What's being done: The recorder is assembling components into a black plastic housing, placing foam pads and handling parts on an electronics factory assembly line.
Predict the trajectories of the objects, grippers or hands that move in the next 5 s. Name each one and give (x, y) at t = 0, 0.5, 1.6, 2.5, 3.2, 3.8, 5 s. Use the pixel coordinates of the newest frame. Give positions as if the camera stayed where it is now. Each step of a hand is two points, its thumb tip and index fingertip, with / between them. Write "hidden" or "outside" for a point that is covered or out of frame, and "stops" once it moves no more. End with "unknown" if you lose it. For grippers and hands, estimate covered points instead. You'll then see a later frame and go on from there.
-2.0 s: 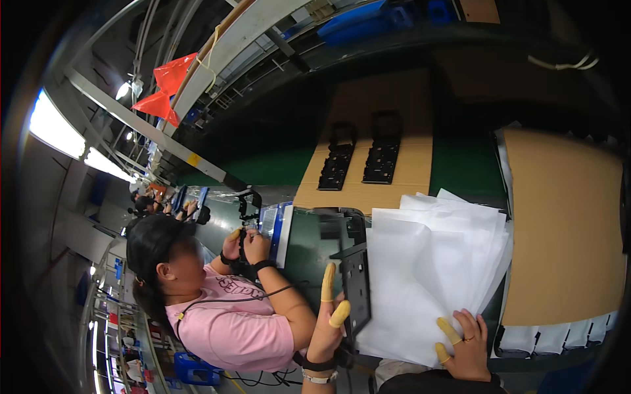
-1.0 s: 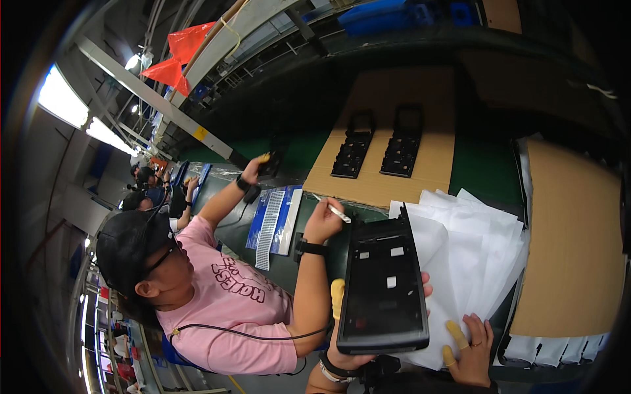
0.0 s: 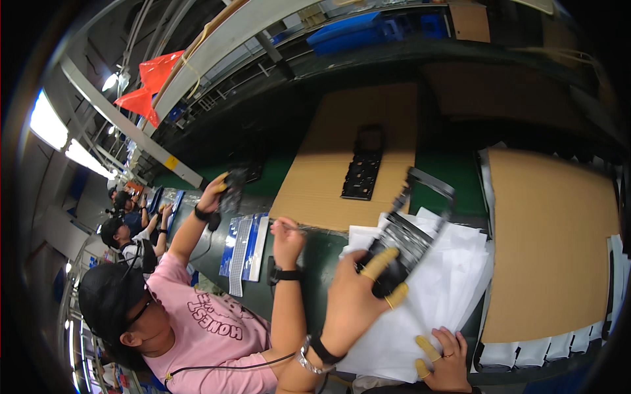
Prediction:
black plastic housing: (407, 236) (398, 170) (368, 161) stops
black plastic housing: hidden hidden (599, 302) (338, 311) (409, 294) (412, 303) (364, 297)
white foam sleeve: hidden hidden (608, 302) (342, 315) (374, 306) (350, 300) (354, 279)
left hand: (399, 288)/(389, 251) (403, 202)/(386, 184) (580, 296)/(586, 275) (334, 333)/(344, 316) (414, 366)/(397, 322) (390, 353)/(383, 326) (330, 365)/(377, 325)
right hand: (421, 362)/(423, 339) (417, 365)/(421, 341) (417, 348)/(425, 327) (423, 363)/(433, 336) (427, 362)/(425, 343) (424, 364)/(422, 345) (422, 364)/(425, 345)

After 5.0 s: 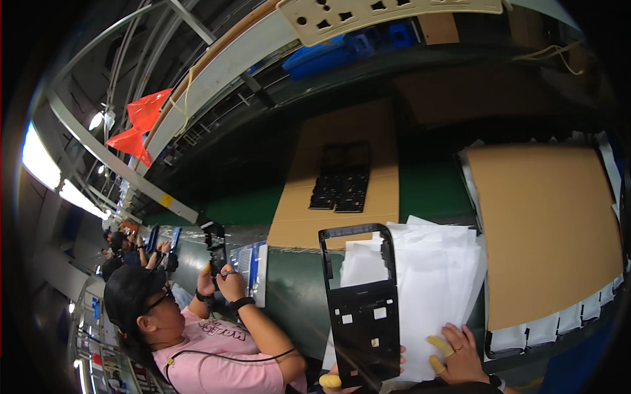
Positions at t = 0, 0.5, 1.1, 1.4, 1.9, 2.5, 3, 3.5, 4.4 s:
black plastic housing: (363, 303) (362, 315) (370, 307) (363, 312) (372, 317) (377, 314) (373, 309) (381, 311) (396, 305)
left hand: (340, 370)/(380, 328) (338, 376)/(389, 336) (347, 384)/(411, 349) (326, 386)/(408, 356) (348, 374)/(412, 358) (336, 377)/(408, 361) (324, 388)/(407, 366) (347, 376)/(412, 350) (408, 345)/(389, 316)

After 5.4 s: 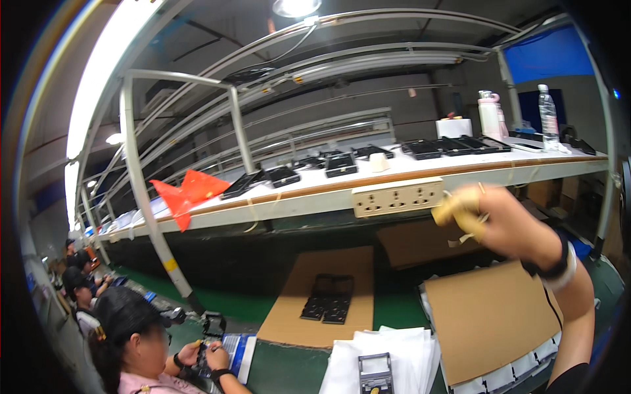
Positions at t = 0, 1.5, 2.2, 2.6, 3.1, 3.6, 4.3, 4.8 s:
black plastic housing: (376, 380) (385, 384) (394, 383) (392, 383) (384, 384) (392, 387) (395, 380) (395, 379)
small beige cleaning block: (379, 161) (393, 374) (382, 384) (385, 384) stops
right hand: (461, 219)/(446, 218) (408, 377)/(402, 368) (386, 386)/(385, 380) (388, 386)/(386, 380) (397, 387)/(393, 374) (394, 380)/(388, 372) (399, 380)/(388, 378) (395, 380)/(386, 377)

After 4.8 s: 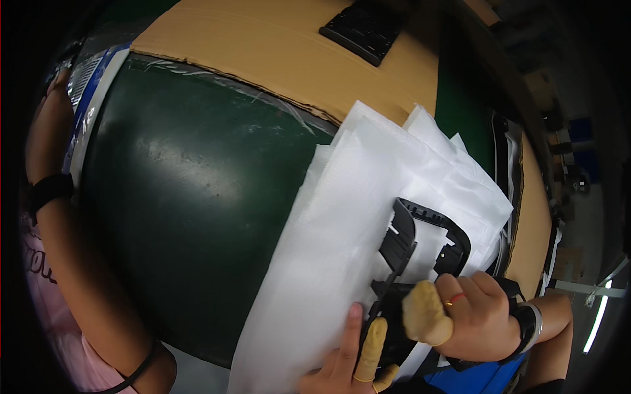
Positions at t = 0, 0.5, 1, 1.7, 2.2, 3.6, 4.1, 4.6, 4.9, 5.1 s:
black plastic housing: (412, 288) (410, 285) (422, 290) (427, 285) (424, 292) (390, 299) (379, 296) (389, 313) (453, 391) outside
small beige cleaning block: (418, 315) (403, 318) (429, 308) (432, 306) (437, 304) (489, 314) (442, 392) (395, 382) hidden hidden
left hand: (386, 362)/(376, 317) (386, 362)/(370, 318) (381, 369)/(380, 323) (386, 365)/(386, 319) (389, 366)/(388, 322) (382, 365)/(362, 315) (377, 366)/(350, 316) (365, 375)/(350, 338) outside outside
right hand: (423, 308)/(421, 304) (415, 312)/(411, 284) (426, 320)/(428, 292) (428, 315)/(431, 282) (425, 317)/(433, 279) (460, 330)/(485, 296) outside/(444, 371) (384, 393)/(394, 367) (387, 385)/(387, 365) (386, 383)/(383, 367)

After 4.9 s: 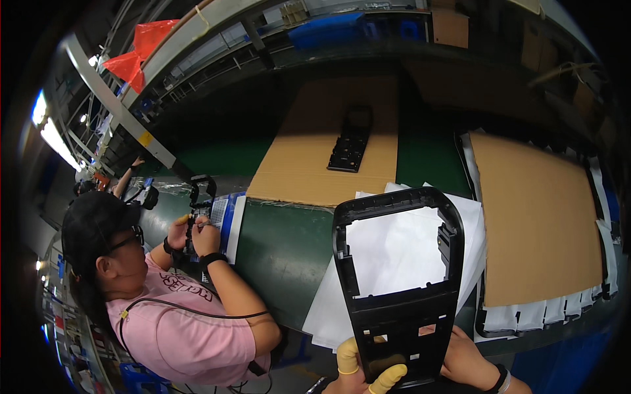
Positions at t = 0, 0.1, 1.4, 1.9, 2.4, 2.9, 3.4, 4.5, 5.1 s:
black plastic housing: (399, 300) (408, 297) (406, 266) (398, 270) (404, 273) (402, 259) (398, 277) (392, 270) (390, 273)
small beige cleaning block: hidden hidden (428, 350) (428, 355) (428, 353) (429, 351) (425, 354) (405, 360) (426, 338)
left hand: (393, 370)/(358, 330) (400, 371)/(374, 334) (372, 260)/(391, 246) (366, 278)/(375, 247) (366, 288)/(370, 255) (365, 271)/(385, 248) (397, 304)/(380, 271) (391, 301)/(395, 292) (394, 304)/(394, 295)
right hand: (426, 361)/(420, 340) (427, 361)/(419, 343) (425, 363)/(425, 337) (425, 361)/(427, 336) (425, 363)/(429, 336) (426, 360)/(428, 337) (425, 365)/(426, 341) (397, 360)/(412, 337) (402, 346)/(423, 324)

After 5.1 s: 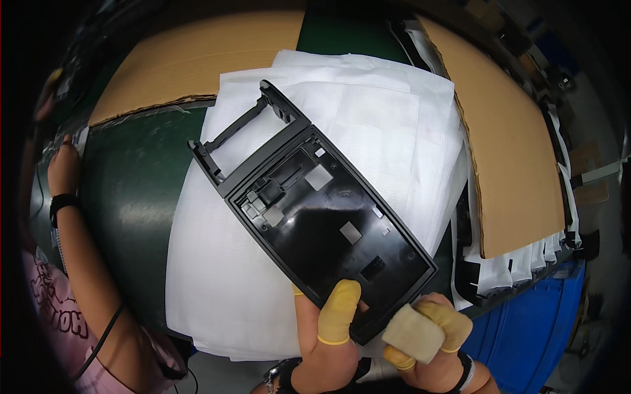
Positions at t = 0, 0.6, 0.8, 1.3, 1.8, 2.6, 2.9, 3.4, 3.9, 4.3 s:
black plastic housing: (318, 215) (333, 220) (346, 228) (347, 227) (326, 206) (374, 296) (400, 296) (340, 255) (375, 265) (389, 270)
small beige cleaning block: (413, 334) (398, 370) (394, 357) (388, 355) (389, 360) (380, 338) (380, 338) (381, 340) hidden hidden
left hand: (342, 285)/(332, 256) (349, 294)/(342, 259) (328, 297)/(335, 267) (334, 287)/(352, 259) (318, 267)/(335, 246) (329, 361)/(371, 303) (356, 370)/(394, 300) (400, 373)/(313, 266) outside/(362, 285) outside/(345, 275)
right hand: (369, 347)/(405, 310) (372, 380)/(382, 350) (379, 366)/(381, 343) (377, 360)/(375, 338) (381, 369)/(379, 345) (363, 356)/(356, 315) (364, 357)/(356, 316) (362, 353)/(356, 316) (365, 362)/(352, 329) (366, 357)/(353, 319)

